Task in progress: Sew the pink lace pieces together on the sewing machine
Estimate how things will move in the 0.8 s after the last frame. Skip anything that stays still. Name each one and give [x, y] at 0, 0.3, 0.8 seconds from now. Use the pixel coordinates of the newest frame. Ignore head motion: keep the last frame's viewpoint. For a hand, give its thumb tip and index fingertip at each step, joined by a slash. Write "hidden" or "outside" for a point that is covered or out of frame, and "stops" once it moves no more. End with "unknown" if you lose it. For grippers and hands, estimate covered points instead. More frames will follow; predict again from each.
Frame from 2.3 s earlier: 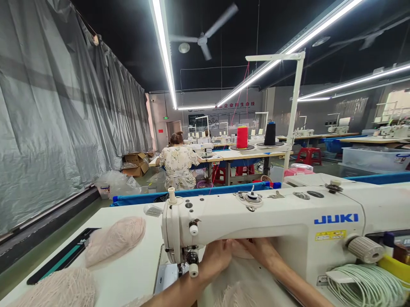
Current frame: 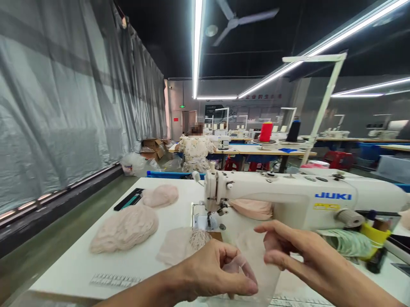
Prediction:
sheer pale pink mesh piece: [256, 266] outside outside
left hand: [267, 293]/[250, 281] outside outside
right hand: [264, 252]/[255, 235] [232, 288]/[251, 303] [211, 278]/[235, 291]

